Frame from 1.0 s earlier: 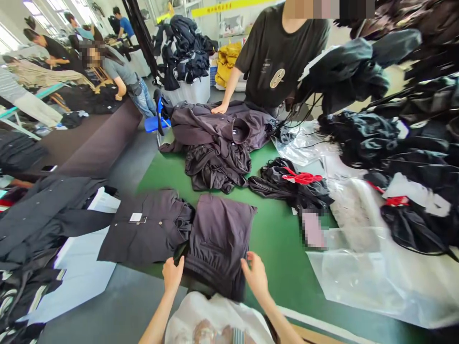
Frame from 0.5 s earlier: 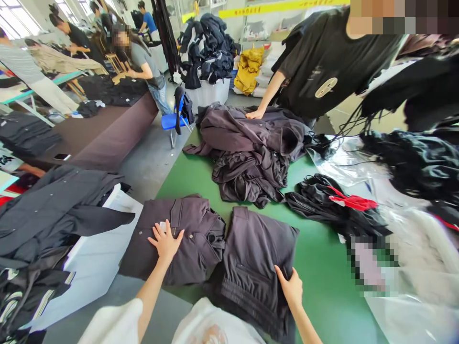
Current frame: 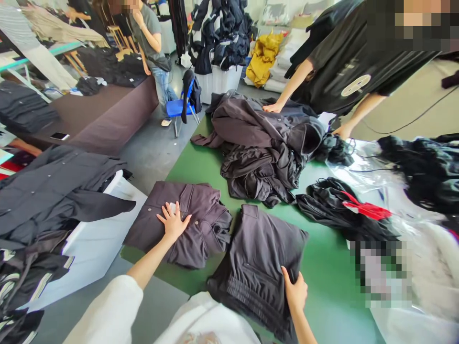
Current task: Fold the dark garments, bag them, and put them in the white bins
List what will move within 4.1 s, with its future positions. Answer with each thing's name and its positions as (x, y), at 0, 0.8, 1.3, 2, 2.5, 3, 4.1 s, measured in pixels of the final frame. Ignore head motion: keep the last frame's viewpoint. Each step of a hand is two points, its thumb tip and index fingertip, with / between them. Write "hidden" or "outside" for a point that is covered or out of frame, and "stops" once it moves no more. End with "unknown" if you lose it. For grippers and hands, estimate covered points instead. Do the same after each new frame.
dark trousers with elastic waistband: hidden (243, 248) (243, 248) (242, 245) (243, 239) (244, 233) (240, 243)
left hand: (189, 215)/(177, 202) (176, 223)/(194, 213) (184, 219)/(196, 210) (239, 294)/(240, 276) unknown

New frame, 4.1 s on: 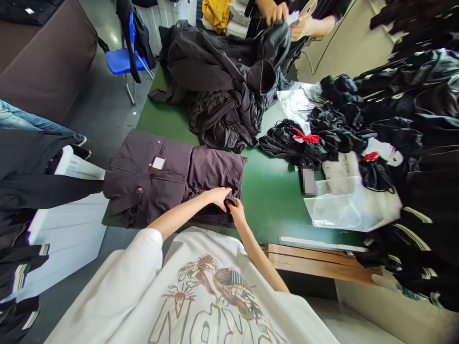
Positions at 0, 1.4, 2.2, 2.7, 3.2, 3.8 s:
dark trousers with elastic waistband: (215, 182) (217, 181) (218, 183) (224, 181) (262, 190) (363, 246)
left hand: (224, 210)/(231, 192) (217, 205)/(220, 196) (196, 213)/(201, 223) (197, 200)/(198, 202) (228, 199)/(218, 188) (315, 182)/(304, 194)
right hand: (227, 202)/(229, 200) (238, 217)/(239, 213) (230, 205)/(231, 204) (239, 195)/(240, 180) (295, 192)/(280, 187) (420, 210)/(381, 212)

